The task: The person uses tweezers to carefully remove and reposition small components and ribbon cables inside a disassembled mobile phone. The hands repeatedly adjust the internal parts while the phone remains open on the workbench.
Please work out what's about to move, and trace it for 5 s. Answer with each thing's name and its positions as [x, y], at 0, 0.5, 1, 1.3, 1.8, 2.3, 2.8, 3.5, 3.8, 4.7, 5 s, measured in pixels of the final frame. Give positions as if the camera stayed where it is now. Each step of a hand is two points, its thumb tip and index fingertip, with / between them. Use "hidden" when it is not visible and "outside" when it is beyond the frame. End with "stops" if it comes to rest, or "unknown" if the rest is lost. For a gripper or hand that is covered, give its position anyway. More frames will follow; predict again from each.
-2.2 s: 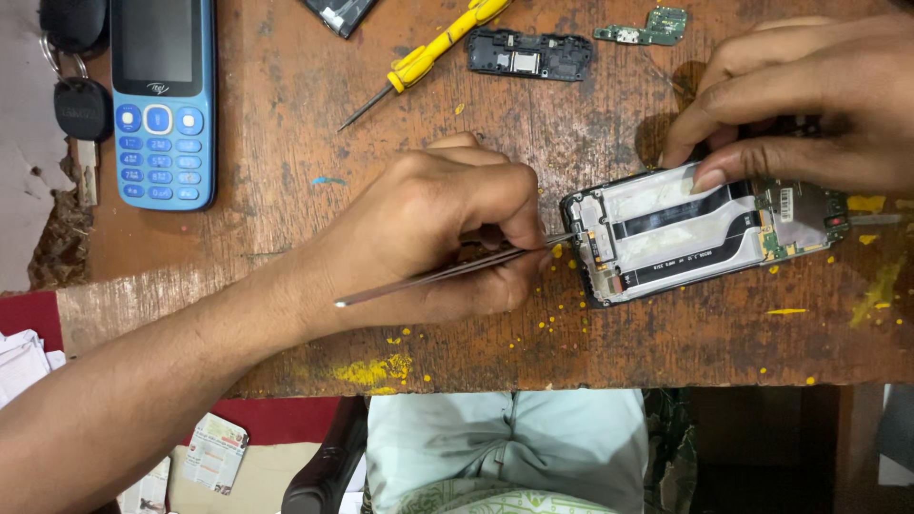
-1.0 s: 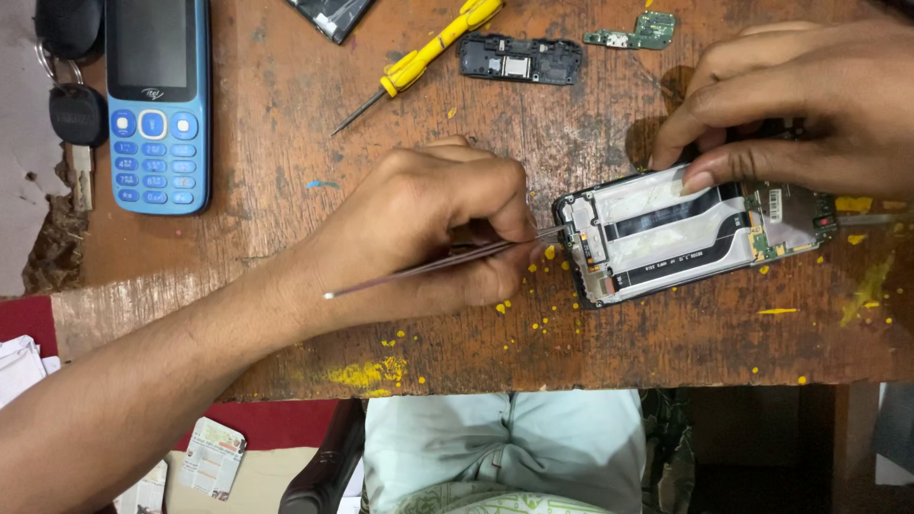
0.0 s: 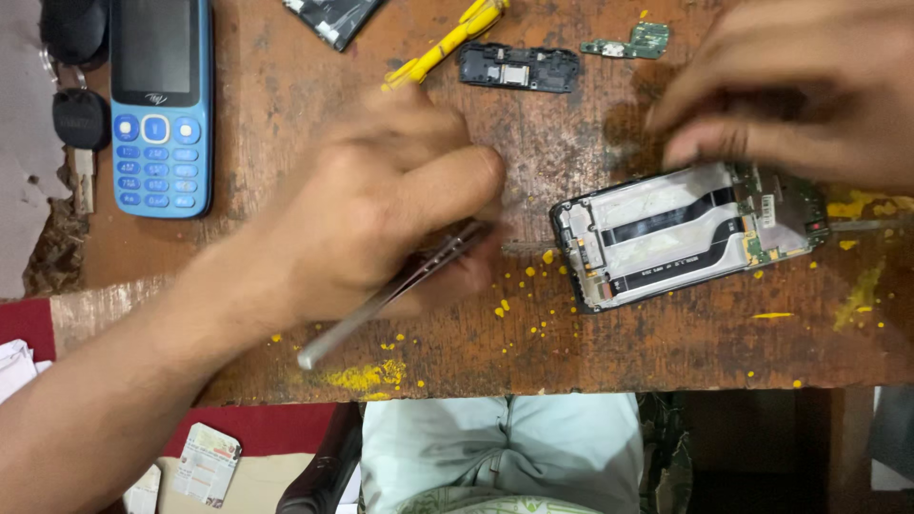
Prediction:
metal tweezers: [407, 283] [422, 213] [412, 208] stops
small green circuit board: [631, 44] [624, 46] [599, 125] [580, 184] [571, 227] [562, 236] [577, 266] [575, 269] [585, 271] [580, 275] [576, 263]
disassembled smartphone: [688, 233] [688, 233] [688, 233] [688, 233] [688, 233] [688, 233] [688, 233] [664, 251] [659, 254] [669, 249] [669, 246]
left hand: [501, 248]/[486, 226] [410, 218]/[429, 198] [481, 200]/[504, 140] [563, 256]/[536, 198] [530, 256]/[539, 229] [523, 234]/[546, 189] [532, 272]/[554, 236] [534, 274]/[560, 236] [553, 291]/[573, 250] [522, 289]/[557, 245] [518, 317]/[548, 272]
right hand: [688, 159]/[662, 127] [664, 66]/[664, 33] [674, 94]/[661, 70] [638, 235]/[621, 185] [604, 282]/[583, 216] [601, 281]/[584, 223] [684, 303]/[612, 232] [675, 322]/[602, 259] [666, 324]/[601, 256] [680, 337]/[602, 253] [676, 331]/[592, 237]

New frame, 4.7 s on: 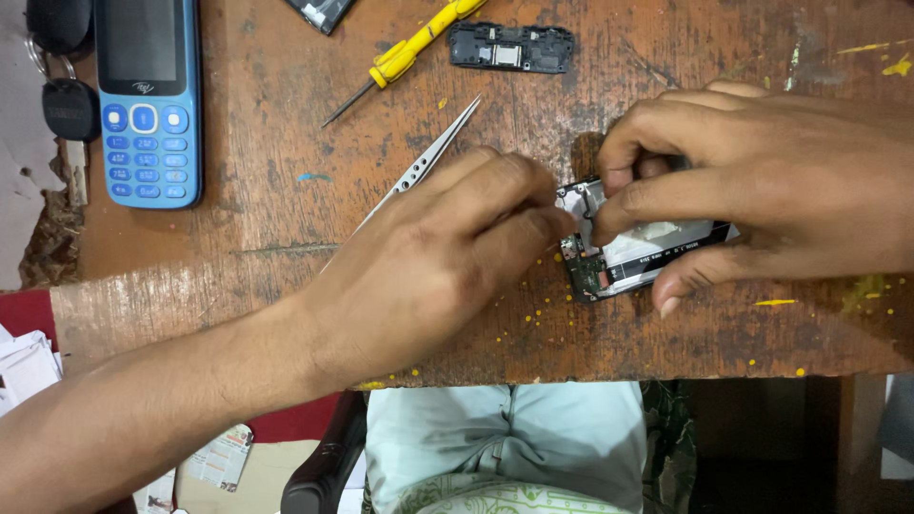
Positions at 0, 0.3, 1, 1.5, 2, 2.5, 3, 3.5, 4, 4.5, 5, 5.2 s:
small green circuit board: [580, 263] [576, 250] [569, 245] [594, 273] [590, 270] [590, 262] [595, 260] [598, 262] [598, 274] [597, 286] stops
left hand: [521, 275]/[557, 231] [517, 304]/[548, 258] [522, 327]/[548, 288] [532, 326]/[553, 287] [536, 317]/[554, 281] [560, 340]/[565, 289] [560, 372]/[552, 298] [566, 363]/[574, 292] [570, 389]/[576, 280] [572, 390]/[578, 270] [574, 391]/[589, 272] [568, 388]/[585, 256]
right hand: [681, 322]/[603, 237] [678, 316]/[593, 221] [669, 327]/[599, 228] [639, 302]/[618, 235] [627, 294]/[615, 239] [640, 305]/[613, 237] [640, 307]/[610, 237] [635, 296]/[608, 237] [635, 269]/[614, 233] [629, 276]/[615, 239] [634, 268]/[614, 233] [642, 265]/[612, 235]

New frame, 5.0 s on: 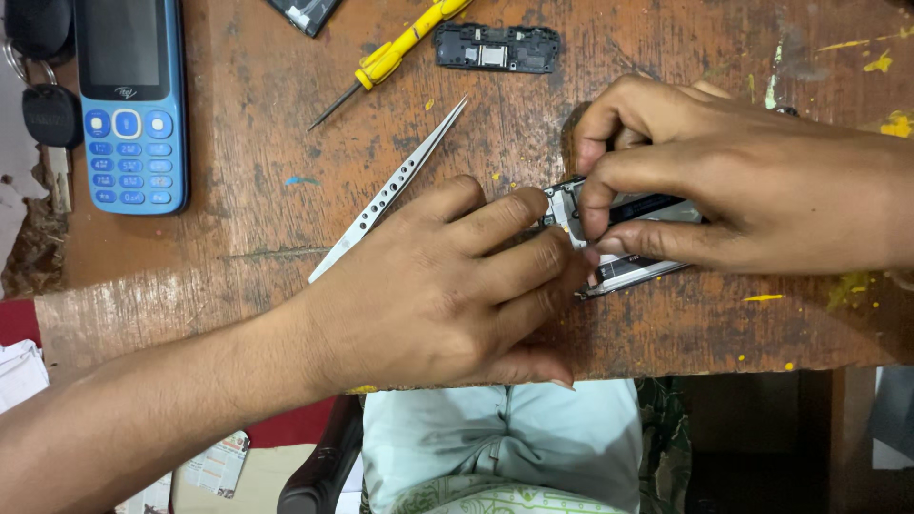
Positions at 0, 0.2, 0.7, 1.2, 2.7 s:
disassembled smartphone: [661, 214] [659, 214] [650, 245] [655, 219] [656, 221]
left hand: [561, 385]/[574, 266] [554, 383]/[569, 251] [554, 357]/[529, 297] [549, 349]/[535, 293] [547, 361]/[564, 287]
right hand: [621, 261]/[600, 227] [628, 257]/[599, 228] [624, 239]/[605, 228] [611, 275]/[597, 223] [604, 273]/[588, 227]

